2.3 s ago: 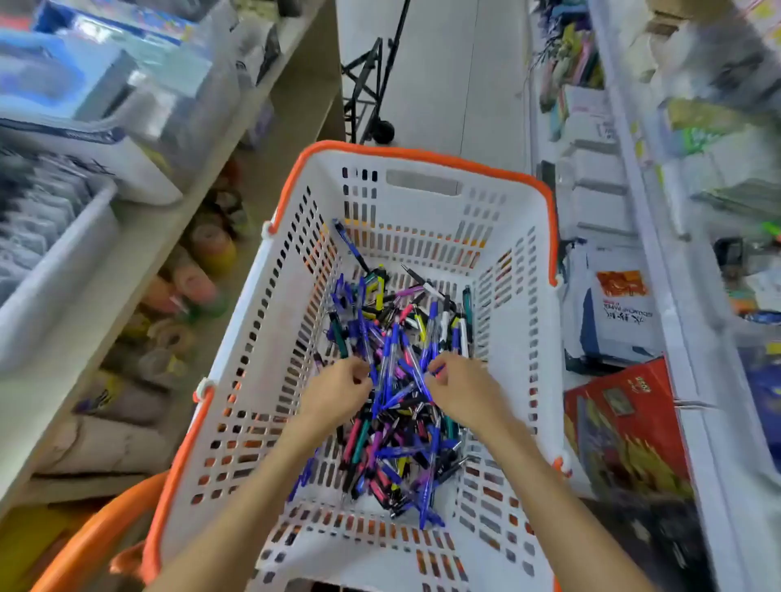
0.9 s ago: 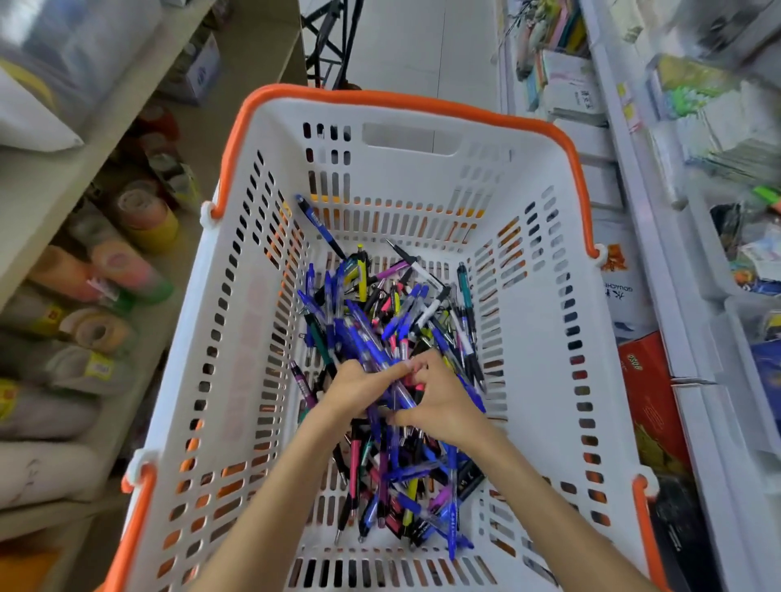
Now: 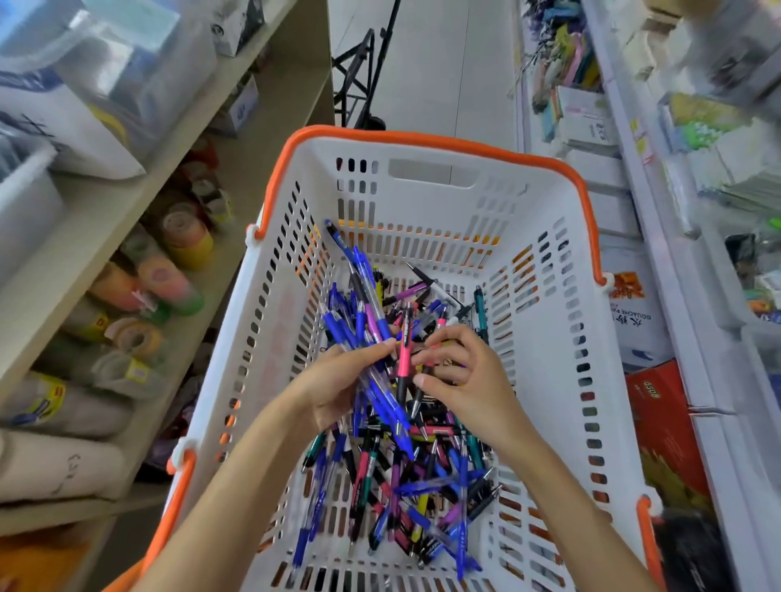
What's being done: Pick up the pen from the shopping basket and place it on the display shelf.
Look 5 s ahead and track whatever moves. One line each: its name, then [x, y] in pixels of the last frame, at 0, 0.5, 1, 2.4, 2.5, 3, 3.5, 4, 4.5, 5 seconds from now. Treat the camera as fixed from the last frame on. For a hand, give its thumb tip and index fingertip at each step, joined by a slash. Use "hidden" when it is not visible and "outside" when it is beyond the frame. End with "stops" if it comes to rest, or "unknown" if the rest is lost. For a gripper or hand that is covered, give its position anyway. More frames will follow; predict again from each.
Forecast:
bunch of mostly blue pens: [372, 366] [375, 369] [381, 367] [359, 422] [360, 409] [346, 354] [359, 363] [385, 393] [388, 394] [384, 355]
purple and black pen: hidden hidden hidden [459, 336] [470, 304] [377, 340] [399, 371] [409, 419] hidden hidden
left hand: [402, 344]/[408, 356] [408, 352]/[416, 366] [400, 338]/[421, 350] [422, 414]/[388, 430] [414, 375]/[401, 404] [365, 309]/[379, 327] [392, 330]/[416, 328] [421, 368]/[433, 385] [433, 381]/[429, 397] [395, 378]/[370, 353]
right hand: [411, 376]/[424, 343] [420, 370]/[457, 284] [409, 363]/[413, 355] [494, 298]/[473, 307] [516, 282]/[498, 284] [381, 379]/[370, 349] [436, 325]/[439, 304] [404, 334]/[406, 294] [442, 305]/[440, 285] [370, 347]/[384, 357]

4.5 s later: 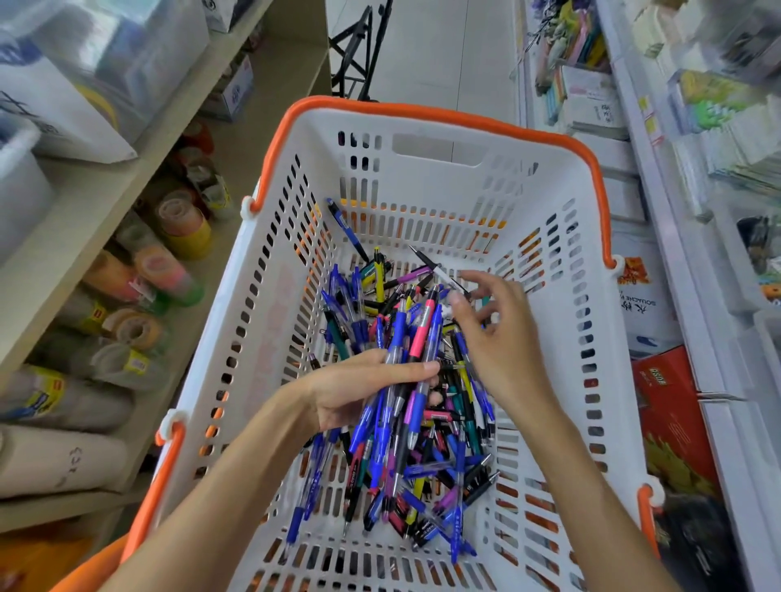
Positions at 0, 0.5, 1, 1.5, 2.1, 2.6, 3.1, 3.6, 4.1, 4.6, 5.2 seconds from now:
bunch of mostly blue pens: [397, 385] [391, 344] [383, 362] [388, 374] [387, 333] [359, 336] [378, 341] [396, 321] [410, 351] [295, 494] hidden
left hand: [443, 371]/[439, 387] [401, 368]/[375, 342] [430, 397]/[400, 349] [398, 317]/[422, 356] [401, 310]/[397, 311] [356, 297]/[364, 297] [401, 307]/[390, 310] [426, 344]/[425, 357] [440, 370]/[447, 328] [403, 440]/[389, 480] unknown
right hand: [452, 292]/[450, 272] [376, 337]/[390, 347] [395, 342]/[393, 351] [410, 331]/[402, 341] [452, 311]/[434, 323] [381, 336]/[376, 332] [434, 357]/[395, 351] [393, 305]/[387, 306] [385, 385]/[378, 333] [324, 289]/[261, 264] unknown

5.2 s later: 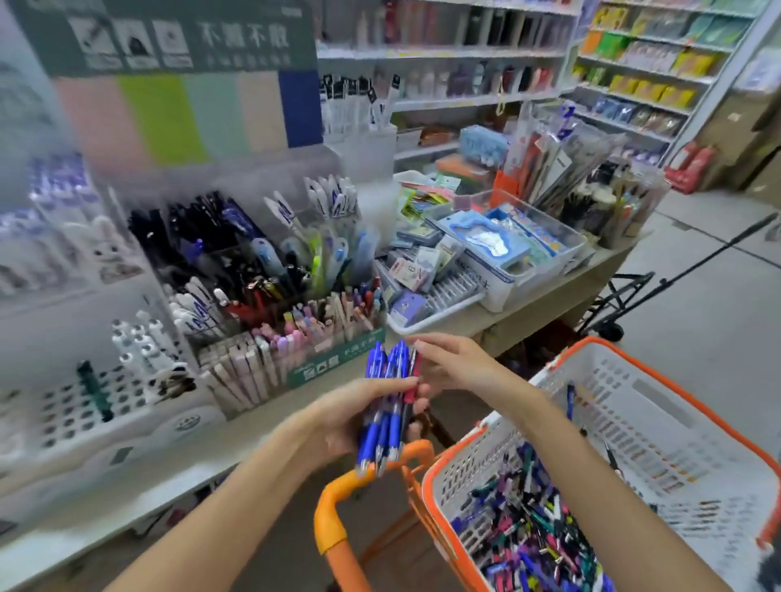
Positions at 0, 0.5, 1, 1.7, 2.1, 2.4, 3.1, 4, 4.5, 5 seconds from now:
bunch of mostly blue pens: [386, 403] [185, 295] [199, 233] [254, 198] [239, 195] [235, 201] [234, 197] [234, 196] [245, 193] [218, 195]
pink and black pen: hidden [182, 268] [249, 189] [289, 122] [278, 149] [270, 143] [227, 117] stops
purple and black pen: hidden hidden hidden hidden hidden [234, 160] [271, 117] [273, 143] [244, 100] [244, 100]
pink and black pen: hidden hidden hidden hidden hidden hidden hidden hidden [215, 127] [248, 110]
left hand: [423, 385]/[431, 394] [226, 282]/[200, 291] [226, 208]/[235, 205] [278, 173]/[281, 174] [264, 168]/[275, 173] [255, 172]/[268, 177] [254, 165]/[267, 173] [257, 168]/[269, 175] [275, 183]/[283, 186] [237, 160]/[254, 169]
right hand: [410, 344]/[399, 342] [213, 255]/[226, 257] [295, 180]/[291, 185] [304, 117]/[298, 115] [278, 139]/[286, 139] [266, 109]/[287, 121] [273, 97]/[285, 86] [275, 122]/[296, 123] [246, 145]/[245, 151] [263, 108]/[274, 96]

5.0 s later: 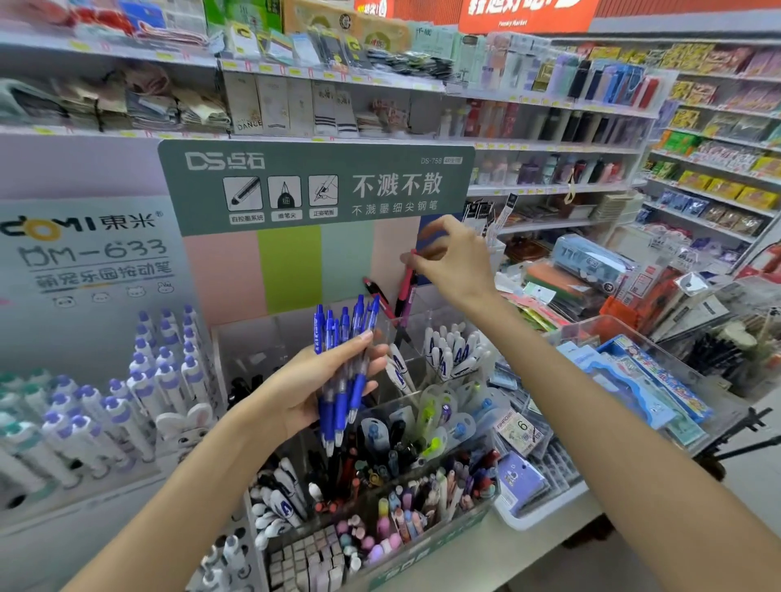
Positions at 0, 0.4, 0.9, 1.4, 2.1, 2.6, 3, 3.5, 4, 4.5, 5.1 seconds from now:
bunch of mostly blue pens: [343, 372] [343, 359] [378, 356] [376, 360] [397, 357] [374, 363] [370, 362] [399, 372] [365, 358] [365, 360] [380, 348]
blue pen: hidden hidden [447, 291] [454, 275] [446, 280] stops
blue pen: hidden hidden hidden hidden [419, 322] [444, 280] [438, 284] [423, 282] stops
blue pen: hidden hidden hidden hidden hidden hidden hidden [413, 343] [475, 265] [446, 279] [446, 282]
left hand: [376, 335]/[386, 336] [377, 323]/[385, 322] [414, 320]/[422, 324] [413, 327]/[421, 331] [437, 330]/[444, 334] [407, 320]/[421, 326] [405, 321]/[420, 329] [444, 337]/[457, 345] [401, 312]/[390, 331] [382, 322]/[385, 329] [403, 306]/[421, 306]
right hand: [401, 257]/[417, 245] [402, 268]/[409, 257] [468, 257]/[461, 263] [450, 263]/[468, 253] [422, 303]/[419, 306] [453, 255]/[455, 247] [431, 267]/[447, 258] [411, 309]/[403, 321] [493, 226]/[489, 240] [443, 256]/[450, 259] [481, 244]/[474, 252]

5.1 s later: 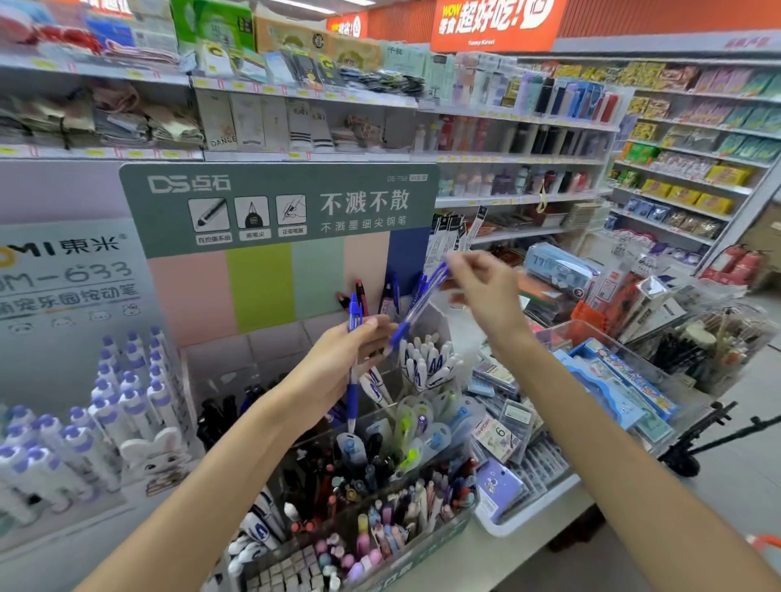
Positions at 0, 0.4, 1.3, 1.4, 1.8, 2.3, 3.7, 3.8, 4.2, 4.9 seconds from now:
bunch of mostly blue pens: [353, 363] [332, 369] [433, 285] [456, 273] [416, 298] [417, 302] hidden hidden hidden hidden
blue pen: [417, 305] [426, 289] [424, 293] [423, 293] [423, 293] [423, 293] hidden hidden hidden hidden
left hand: [375, 320]/[393, 319] [333, 319]/[345, 331] [404, 284]/[384, 269] [374, 318]/[368, 287] [348, 328]/[353, 326] [349, 326]/[358, 316] outside outside outside outside
right hand: [447, 257]/[442, 265] [436, 258]/[448, 254] [424, 302]/[424, 290] [442, 284]/[457, 264] [420, 299]/[427, 314] [426, 310]/[433, 305] outside outside outside outside

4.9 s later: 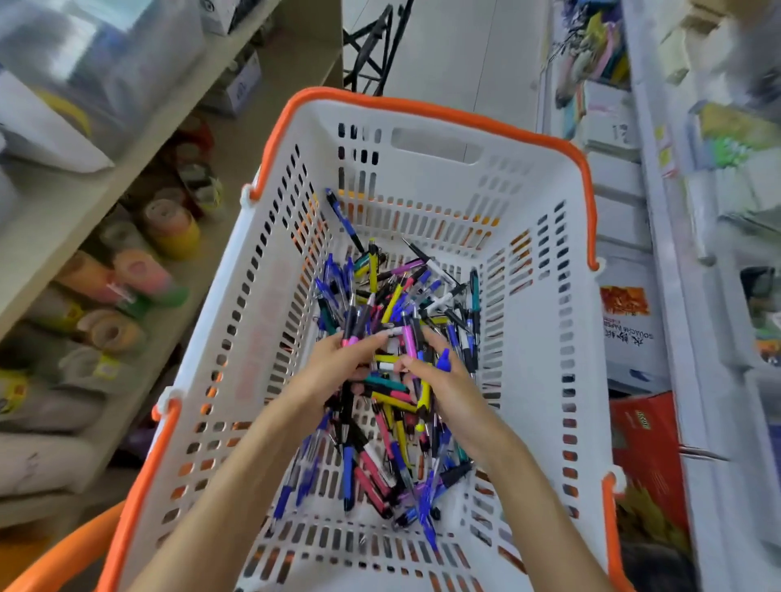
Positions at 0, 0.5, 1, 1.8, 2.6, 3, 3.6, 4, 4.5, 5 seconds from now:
bunch of multicolored pens: [388, 360] [381, 373] [376, 374] [374, 399] [368, 402] [357, 368] [392, 397] [390, 400] [370, 436] [371, 435]
left hand: [390, 336]/[385, 355] [412, 338]/[386, 374] [376, 308]/[385, 351] [401, 388]/[402, 415] [387, 410]/[383, 426] [388, 363]/[394, 379] [424, 395]/[427, 408] [426, 400]/[422, 417] [408, 452]/[400, 463] [416, 445]/[417, 460]
right hand: [399, 349]/[417, 316] [378, 364]/[378, 397] [373, 356]/[355, 372] [411, 363]/[427, 378] [421, 366]/[412, 398] [467, 325]/[424, 343] [438, 306]/[403, 329] [409, 328]/[390, 333] [392, 392]/[382, 376] [392, 386]/[391, 384]

